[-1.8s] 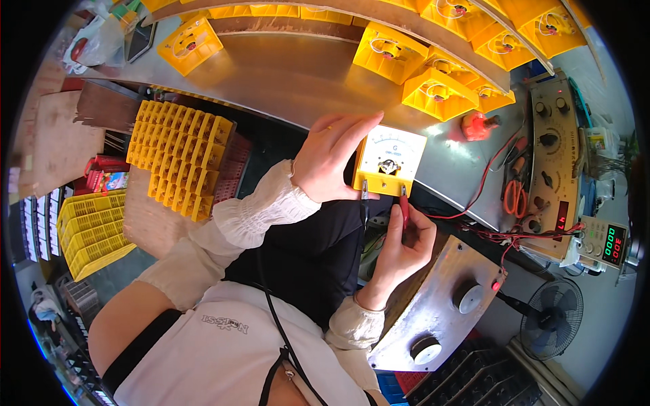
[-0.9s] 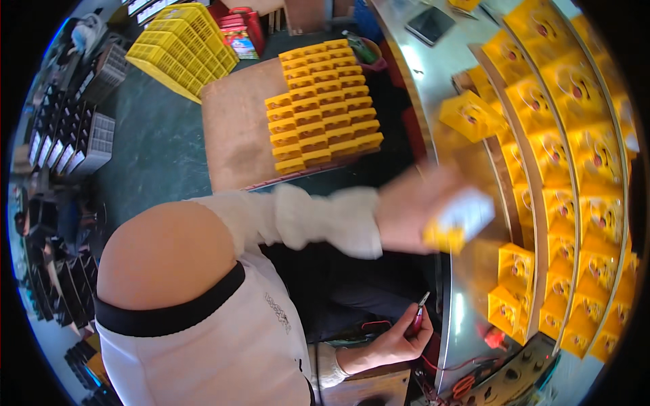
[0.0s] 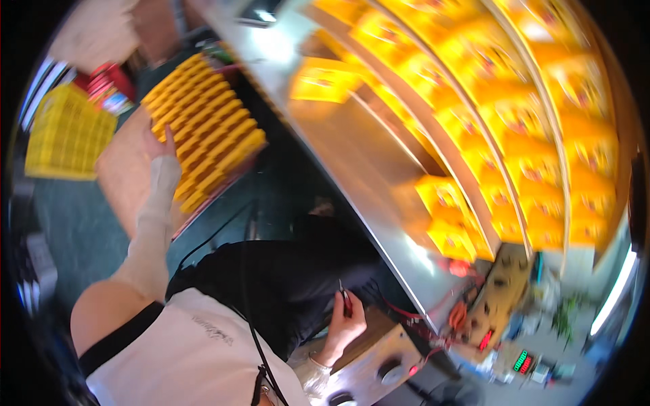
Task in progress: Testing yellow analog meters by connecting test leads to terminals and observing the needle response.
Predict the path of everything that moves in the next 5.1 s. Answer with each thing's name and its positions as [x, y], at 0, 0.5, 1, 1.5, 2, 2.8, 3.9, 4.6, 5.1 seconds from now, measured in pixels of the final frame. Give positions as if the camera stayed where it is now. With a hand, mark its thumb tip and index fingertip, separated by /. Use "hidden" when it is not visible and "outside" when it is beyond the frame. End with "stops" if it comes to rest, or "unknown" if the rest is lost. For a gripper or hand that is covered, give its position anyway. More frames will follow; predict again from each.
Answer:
yellow analog meter: [159, 128] hidden hidden hidden hidden hidden [138, 141] hidden hidden
yellow analog meter: [451, 240] [451, 240] [419, 265] [405, 273] [405, 273] [406, 273] [201, 89] [145, 118] hidden
red test lead with clip: [347, 303] [360, 314] [373, 324] [370, 307] [389, 311] [390, 302] [355, 291] [355, 314] [360, 303]
black test lead with clip: [343, 293] [357, 302] [372, 312] [374, 293] [371, 293] [371, 293] [352, 281] [352, 305] [358, 288]
left hand: [147, 124]/[135, 119] [434, 262]/[465, 245] [392, 277]/[440, 238] [371, 278]/[424, 247] [373, 278]/[423, 248] [372, 280]/[423, 247] [203, 116]/[169, 87] [149, 112]/[142, 107] [440, 223]/[480, 211]
right hand: [337, 292]/[345, 290] [341, 300]/[350, 301] [367, 308]/[373, 314] [368, 294]/[376, 300] [381, 308]/[389, 313] [383, 300]/[391, 304] [348, 280]/[353, 279] [349, 303]/[355, 305] [352, 288]/[363, 288]

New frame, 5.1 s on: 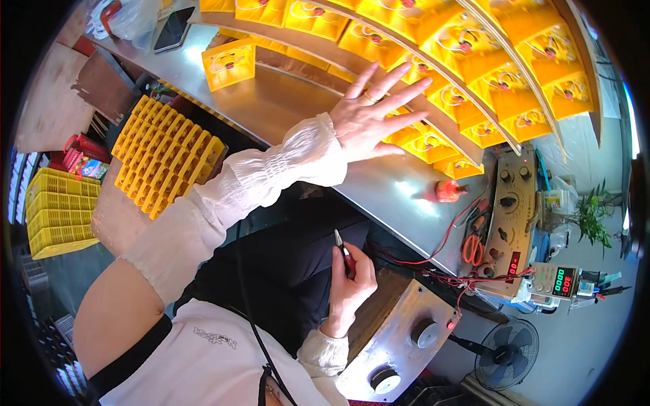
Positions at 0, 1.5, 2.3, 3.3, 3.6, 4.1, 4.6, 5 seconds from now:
yellow analog meter: [403, 132] [368, 201] [362, 231] [390, 355] [393, 372] [393, 373] [393, 379] [385, 267]
red test lead with clip: [350, 264] [375, 242] hidden hidden hidden hidden hidden hidden
black test lead with clip: [343, 250] [343, 236] hidden hidden [381, 376] [381, 378] [376, 356] [369, 327]
left hand: [397, 152]/[427, 119] [346, 225]/[367, 165] [348, 243]/[373, 209] [350, 288]/[360, 284] [343, 293]/[361, 287] [335, 289]/[356, 285] [340, 300]/[361, 289] [347, 280]/[393, 262]
right hand: [337, 251]/[348, 247] [369, 243]/[376, 247] [330, 245]/[391, 240] unknown

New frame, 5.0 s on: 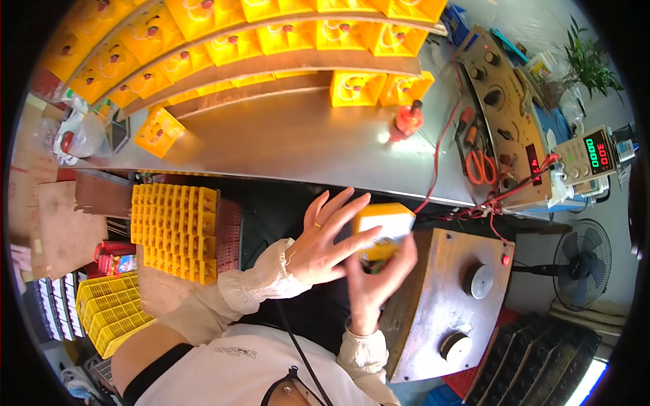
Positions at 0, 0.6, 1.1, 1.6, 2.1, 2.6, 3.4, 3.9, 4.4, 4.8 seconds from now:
yellow analog meter: [384, 230] [335, 189] [334, 187] [337, 180] [341, 183] [129, 249] hidden hidden hidden hidden
yellow analog meter: [356, 88] [356, 88] [356, 88] [356, 88] [356, 88] [356, 88] [356, 88] [362, 96] [333, 148] [344, 178]
red test lead with clip: hidden [346, 222] [350, 224] [363, 220] [354, 237] [378, 231] [345, 244] [382, 270] [385, 246] [352, 235]
black test lead with clip: [395, 300] [311, 222] [311, 222] [311, 222] [316, 235] [346, 227] [319, 230] [371, 259] [372, 237] [333, 216]
left hand: [350, 259]/[376, 222] [316, 220]/[306, 153] [314, 219]/[304, 151] [325, 212]/[308, 145] [330, 208]/[295, 159] [137, 253]/[125, 257] [177, 184]/[163, 174] [353, 100]/[350, 87] [335, 184]/[321, 112] [333, 209]/[324, 146]
right hand: [360, 251]/[413, 238] [332, 224]/[359, 199] [342, 227]/[371, 205] [353, 220]/[365, 216] [344, 231]/[353, 223] [367, 223]/[376, 219] [332, 233]/[338, 225] [370, 262]/[377, 255] [368, 238]/[379, 235] [333, 222]/[344, 224]

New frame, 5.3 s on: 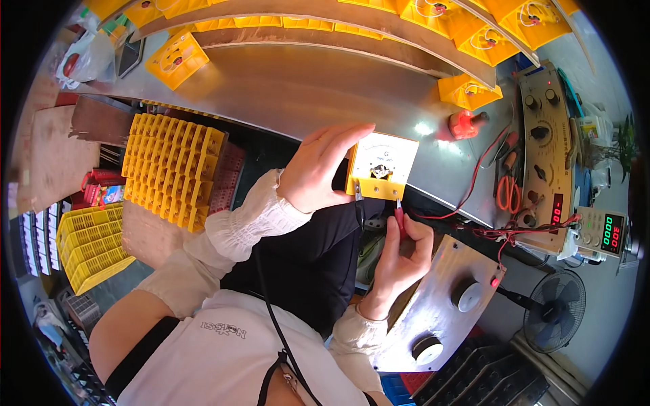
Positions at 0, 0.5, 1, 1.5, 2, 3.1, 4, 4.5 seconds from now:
yellow analog meter: [382, 166] [381, 166] [387, 162] [349, 159] [108, 184] hidden hidden hidden
red test lead with clip: [400, 219] [396, 211] [402, 207] [382, 222] [388, 218] [369, 135] [371, 137] [363, 138]
black test lead with clip: [360, 207] [360, 207] [360, 207] [355, 206] [365, 210] [354, 122] [362, 128] [354, 129]
left hand: [353, 191]/[371, 128] [351, 193]/[369, 128] [356, 188]/[376, 122] [348, 180]/[315, 127] [119, 189]/[105, 190] unknown
right hand: [393, 218]/[403, 222] [389, 211]/[401, 210] [395, 207]/[407, 206] [371, 213]/[384, 206] [374, 209]/[382, 205] [354, 131]/[360, 122] [359, 127]/[366, 126] [347, 131]/[357, 128]

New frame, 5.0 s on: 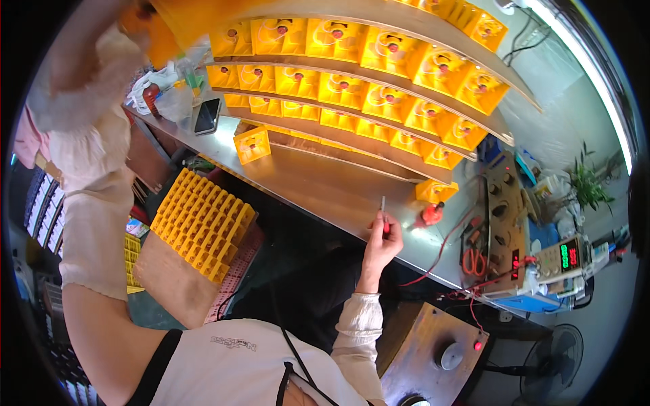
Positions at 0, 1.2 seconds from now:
bunch of yellow analog meters: [188, 22] [324, 185]
red test lead with clip: [386, 225] [378, 304]
black test lead with clip: [383, 215] [376, 294]
left hand: [266, 89]/outside [353, 245]/[374, 221]
right hand: [367, 212]/[368, 213] [371, 292]/[376, 290]

